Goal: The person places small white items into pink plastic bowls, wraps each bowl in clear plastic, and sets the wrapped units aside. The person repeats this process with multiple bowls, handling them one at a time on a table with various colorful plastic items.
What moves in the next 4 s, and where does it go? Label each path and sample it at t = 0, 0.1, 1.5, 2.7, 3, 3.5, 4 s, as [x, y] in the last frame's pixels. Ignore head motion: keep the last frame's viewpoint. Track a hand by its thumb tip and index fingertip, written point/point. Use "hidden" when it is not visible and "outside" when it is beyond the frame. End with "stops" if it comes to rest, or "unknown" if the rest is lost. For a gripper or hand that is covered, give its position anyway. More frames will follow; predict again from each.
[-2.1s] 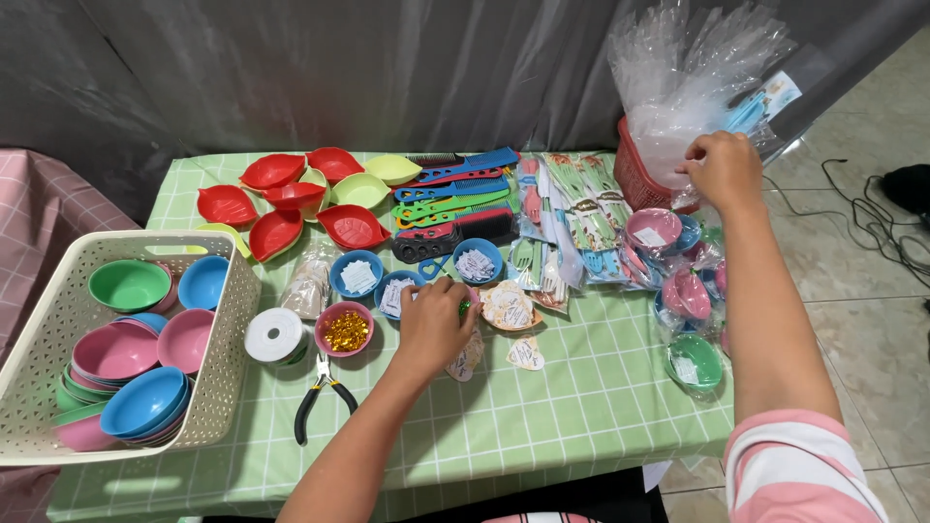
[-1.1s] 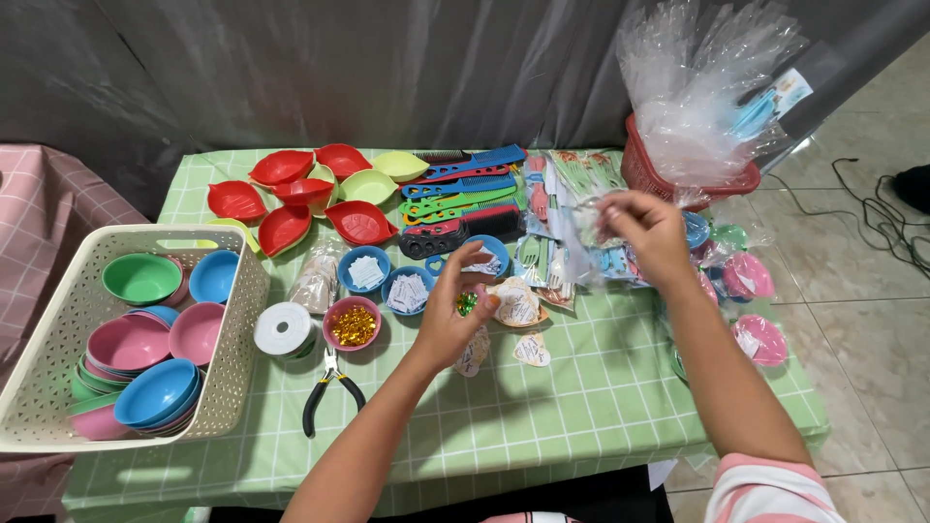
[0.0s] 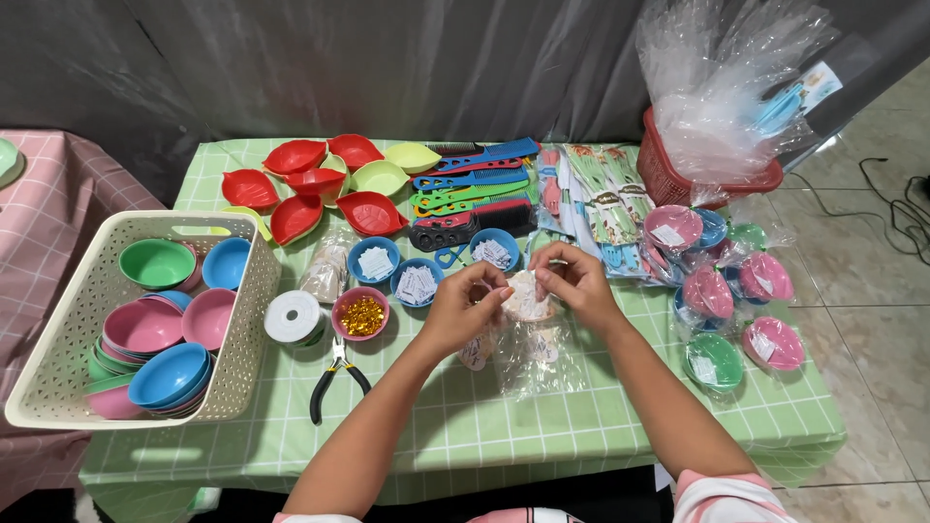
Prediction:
pink plastic bowl: [142, 324] [142, 324] [152, 326] [509, 256] [512, 259] [518, 264] [523, 263]
clear plastic bag: [539, 343] [554, 357] [562, 323] [568, 332] [552, 326] [559, 335] [565, 337]
left hand: [509, 291]/[506, 290] [514, 295]/[509, 305] [100, 316]/[99, 306] [492, 262]/[488, 242] [496, 270]/[490, 247] [504, 274]/[498, 252] [365, 254]/[370, 251]
right hand: [535, 270]/[538, 270] [550, 273]/[551, 279] [587, 264]/[596, 276] [539, 273]/[537, 273] [530, 277]/[530, 274] [537, 266]/[528, 233] [546, 262]/[534, 232]

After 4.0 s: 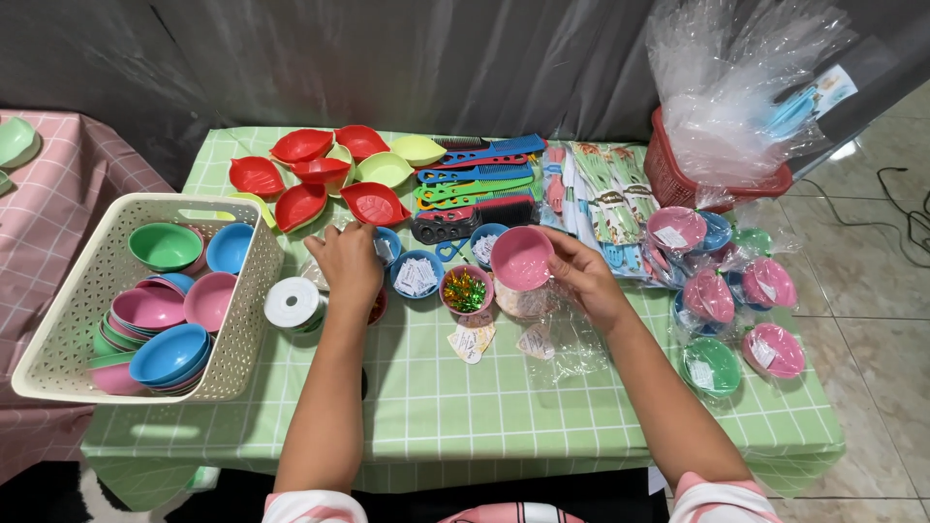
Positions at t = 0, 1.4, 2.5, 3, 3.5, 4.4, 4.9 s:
pink plastic bowl: [522, 257] [502, 276] [515, 255] [516, 276] [518, 280] [519, 316] [491, 339]
clear plastic bag: [562, 333] [541, 337] [522, 331] [521, 328] [523, 327] [513, 339] [493, 336]
small white paper label: hidden [493, 260] [512, 262] [513, 274] [514, 278] [512, 318] [483, 336]
left hand: [369, 244]/[374, 241] [473, 259]/[479, 251] [512, 287]/[499, 251] [505, 276]/[503, 242] [509, 276]/[509, 247] [504, 274]/[492, 275] [501, 273]/[485, 275]
right hand: [546, 258]/[536, 227] [523, 278]/[514, 244] [538, 258]/[533, 222] [542, 262]/[532, 249] [543, 263]/[527, 249] [538, 272]/[532, 286] [520, 299]/[521, 306]

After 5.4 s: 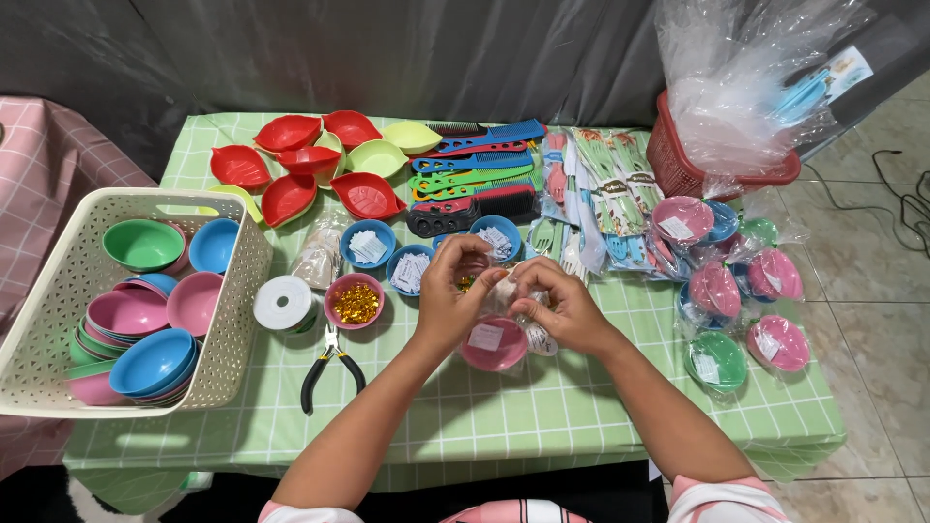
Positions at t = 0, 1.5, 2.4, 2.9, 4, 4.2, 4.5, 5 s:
pink plastic bowl: [493, 343] [493, 309] [515, 287] [504, 308] [514, 313] stops
clear plastic bag: [496, 330] [492, 297] [506, 278] [501, 295] [511, 304] [511, 308] stops
small white paper label: [485, 337] [491, 315] [497, 308] [501, 305] [509, 310] [508, 314] stops
left hand: [504, 267]/[487, 251] [501, 266]/[493, 257] [431, 228]/[438, 214] [516, 270]/[503, 251] [522, 280]/[513, 266] [516, 276]/[514, 267] [521, 280]/[515, 265] [513, 277]/[514, 267]
right hand: [509, 306]/[522, 302] [510, 303]/[507, 255] [528, 272]/[507, 263] [519, 286]/[504, 271] [529, 276]/[508, 281] [529, 274]/[508, 277] [534, 276]/[515, 282] [526, 278]/[506, 279]

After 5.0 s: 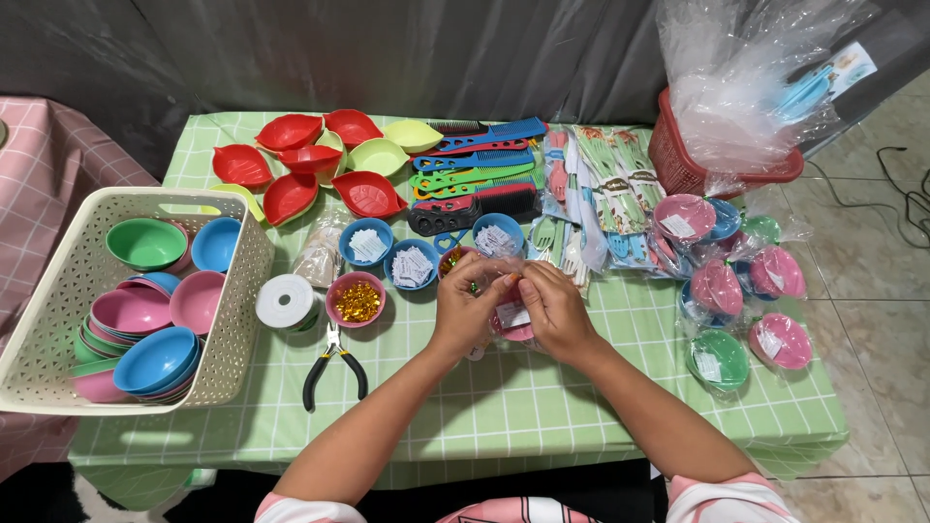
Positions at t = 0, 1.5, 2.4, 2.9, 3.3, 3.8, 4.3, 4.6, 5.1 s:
pink plastic bowl: [516, 317] [520, 319] [524, 314] [522, 319] [520, 330] [523, 330] [524, 330] [529, 340] [525, 316]
clear plastic bag: [513, 309] [517, 313] [521, 306] [519, 312] [517, 323] [520, 324] [521, 326] [528, 336] [523, 310]
small white paper label: [513, 314] [517, 316] [524, 312] [522, 321] [520, 332] [522, 333] [522, 332] [526, 343] [519, 316]
left hand: [513, 274]/[514, 264] [514, 275]/[515, 266] [510, 279]/[509, 271] [512, 277]/[509, 270] [517, 282]/[511, 270] [519, 281]/[516, 269] [518, 287]/[517, 284] [516, 289]/[513, 287] [511, 269]/[526, 263]
right hand: [526, 276]/[506, 276] [512, 285]/[506, 288] [522, 277]/[527, 294] [517, 282]/[519, 291] [513, 296]/[525, 305] [511, 294]/[520, 301] [512, 308]/[509, 312] [510, 318]/[501, 325] [524, 273]/[509, 268]

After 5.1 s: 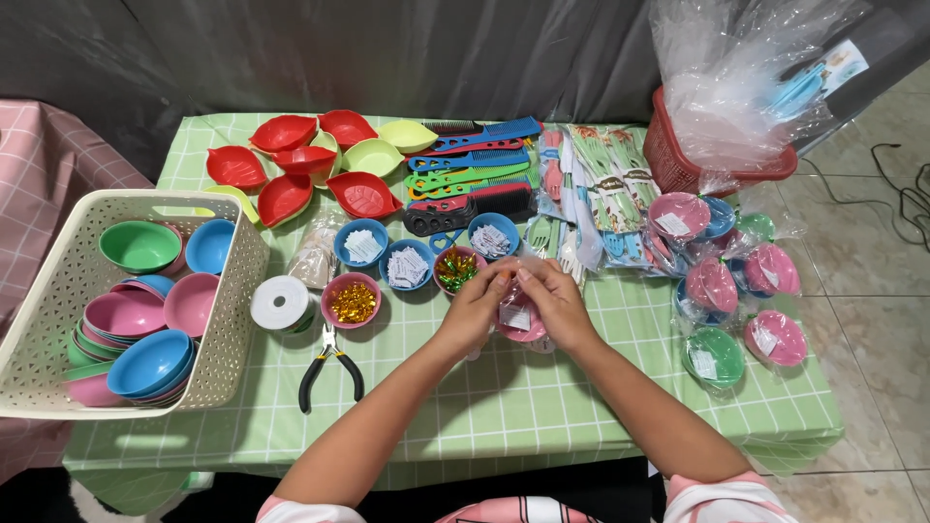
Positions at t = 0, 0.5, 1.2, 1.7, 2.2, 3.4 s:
pink plastic bowl: [520, 315] [515, 318] [521, 316] [534, 331] stops
clear plastic bag: [519, 309] [514, 313] [518, 309] [531, 324] stops
small white paper label: [514, 315] [512, 316] [519, 319] [532, 338] stops
left hand: [506, 269]/[521, 262] [512, 286]/[519, 275] [515, 300]/[515, 288] [514, 297]/[517, 291] [508, 285]/[505, 281] [507, 282]/[486, 264]
right hand: [519, 273]/[504, 268] [514, 280]/[494, 251] [517, 287]/[519, 286] [516, 294]/[519, 297] [515, 294]/[513, 292] [511, 291]/[510, 294]

